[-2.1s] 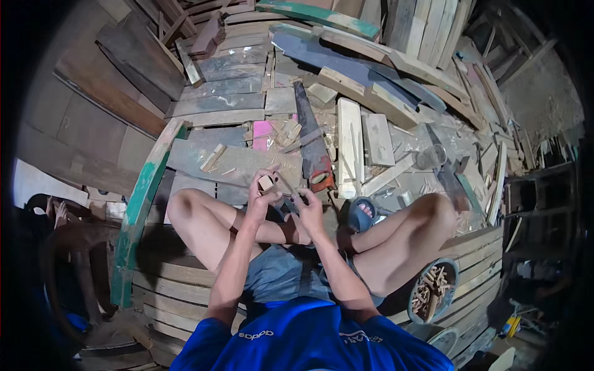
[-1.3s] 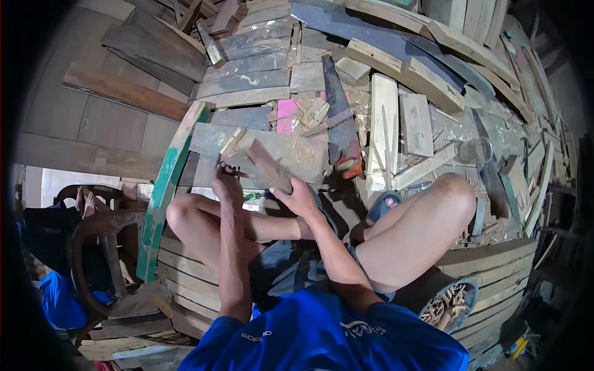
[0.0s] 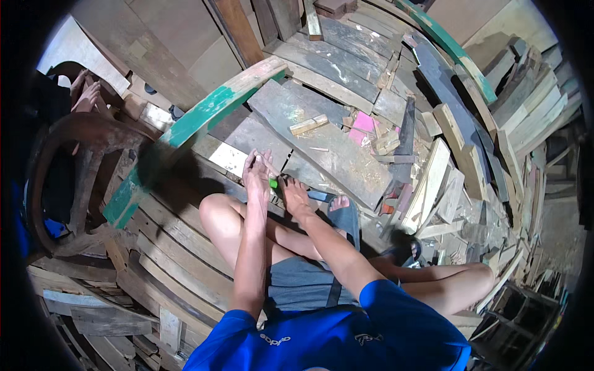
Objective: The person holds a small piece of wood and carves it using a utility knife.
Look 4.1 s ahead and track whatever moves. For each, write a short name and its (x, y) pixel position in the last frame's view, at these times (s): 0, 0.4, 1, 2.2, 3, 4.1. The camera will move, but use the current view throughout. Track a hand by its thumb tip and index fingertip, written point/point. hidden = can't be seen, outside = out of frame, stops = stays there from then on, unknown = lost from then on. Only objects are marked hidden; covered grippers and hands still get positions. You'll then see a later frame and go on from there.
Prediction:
green-handled knife: (290, 188) (340, 159) (411, 202) (403, 202) (399, 187) (386, 178)
small thin wood piece: (267, 165) (257, 158) (330, 173) (327, 182) (332, 181) (332, 182)
left hand: (258, 158)/(255, 150) (261, 152)/(258, 148) (334, 175)/(333, 174) (329, 183)/(329, 178) (332, 181)/(333, 176) (334, 180)/(335, 183)
right hand: (286, 196)/(284, 179) (333, 156)/(340, 146) (442, 203)/(415, 200) (433, 204)/(404, 201) (425, 174)/(417, 170) (406, 162)/(394, 167)

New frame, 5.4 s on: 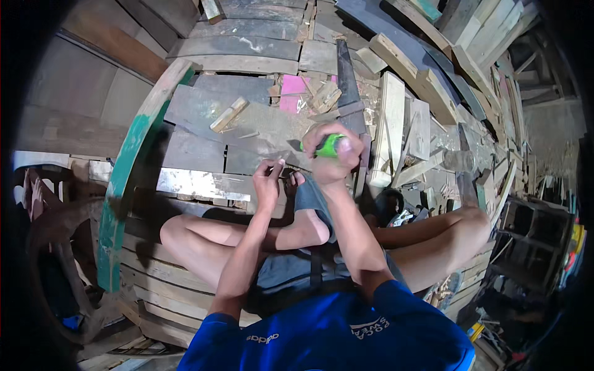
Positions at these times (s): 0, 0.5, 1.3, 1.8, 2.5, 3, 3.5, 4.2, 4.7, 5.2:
right hand: (344, 139)/(310, 143) (338, 144)/(310, 144) (345, 147)/(312, 145) (359, 150)/(320, 146) (330, 144)/(308, 145) (364, 147)/(325, 145) (340, 151)/(312, 145) (344, 155)/(315, 143) (328, 148)/(306, 146) (338, 142)/(314, 142)

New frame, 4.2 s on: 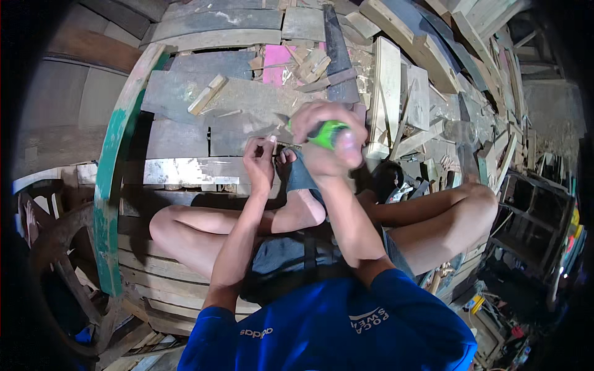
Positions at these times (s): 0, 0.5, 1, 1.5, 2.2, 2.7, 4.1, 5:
green-handled knife: (321, 134) (300, 129) (311, 123) (319, 129) (308, 127) (297, 144) (277, 154) (286, 162)
left hand: (272, 139)/(271, 144) (272, 135)/(270, 143) (271, 141)/(270, 148) (271, 141)/(270, 148) (280, 141)/(271, 128) (296, 143)/(285, 130) (283, 146)/(275, 150) (286, 146)/(282, 152)
right hand: (335, 135)/(300, 120) (316, 126)/(291, 124) (327, 119)/(300, 118) (352, 134)/(309, 119) (329, 124)/(300, 122) (319, 144)/(296, 125) (308, 163)/(283, 150) (312, 178)/(287, 165)

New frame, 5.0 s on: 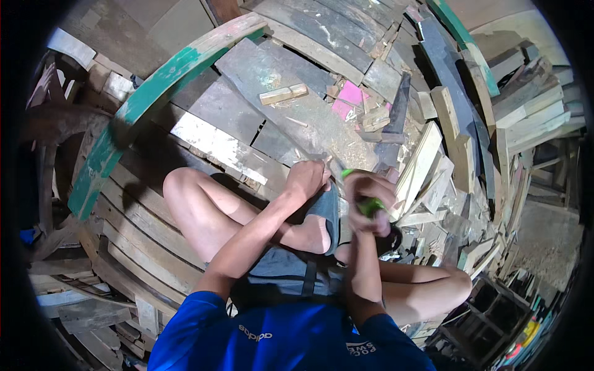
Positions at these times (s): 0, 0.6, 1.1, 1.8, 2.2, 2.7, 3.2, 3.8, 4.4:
green-handled knife: (360, 191) (370, 190) (377, 186) (350, 189) (347, 184) (353, 190) (352, 188) (379, 197) (359, 190)
right hand: (383, 213)/(353, 193) (384, 220)/(364, 199) (415, 212)/(378, 191) (366, 193)/(343, 184) (366, 192)/(346, 182) (369, 193)/(349, 184) (370, 193)/(345, 181) (405, 223)/(372, 195) (374, 200)/(352, 188)

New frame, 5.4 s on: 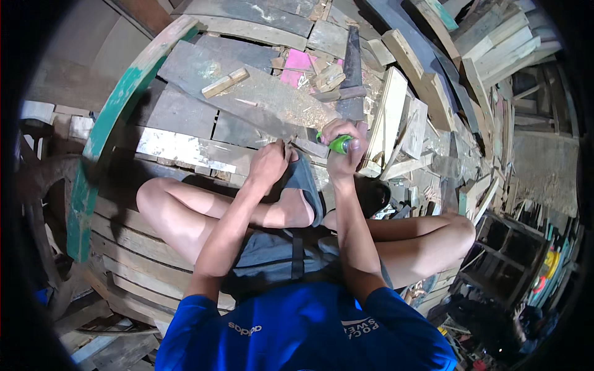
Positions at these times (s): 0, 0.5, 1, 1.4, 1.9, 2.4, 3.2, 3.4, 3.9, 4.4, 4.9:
green-handled knife: (332, 142) (335, 137) (342, 143) (341, 152) (340, 151) (340, 148) (356, 145) (362, 148) (353, 138) (328, 139) (330, 138)
left hand: (289, 147)/(282, 150) (283, 146)/(280, 141) (275, 145)/(279, 134) (287, 147)/(288, 134) (289, 148)/(289, 138) (292, 149)/(290, 142) (288, 145)/(289, 139) (286, 140)/(286, 135) stops
right hand: (355, 139)/(332, 138) (355, 130)/(337, 130) (365, 141)/(334, 142) (366, 155)/(329, 152) (365, 154)/(328, 152) (365, 149)/(329, 146) (395, 154)/(346, 145) (399, 158)/(354, 149) (382, 140)/(333, 138) (343, 138)/(316, 139) (358, 136)/(318, 133)

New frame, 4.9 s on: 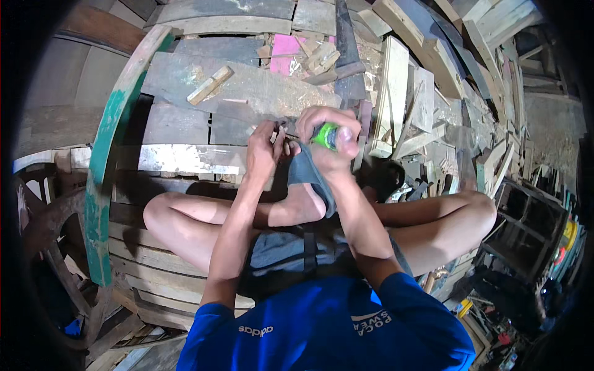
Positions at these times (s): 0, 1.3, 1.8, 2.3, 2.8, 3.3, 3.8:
green-handled knife: (320, 134) (330, 126) (329, 124) (318, 124) (327, 134) (312, 122) (326, 128)
right hand: (352, 129)/(309, 127) (359, 125)/(316, 130) (367, 124)/(316, 125) (345, 121)/(305, 125) (324, 122)/(308, 131) (339, 119)/(302, 124) (337, 122)/(306, 125)

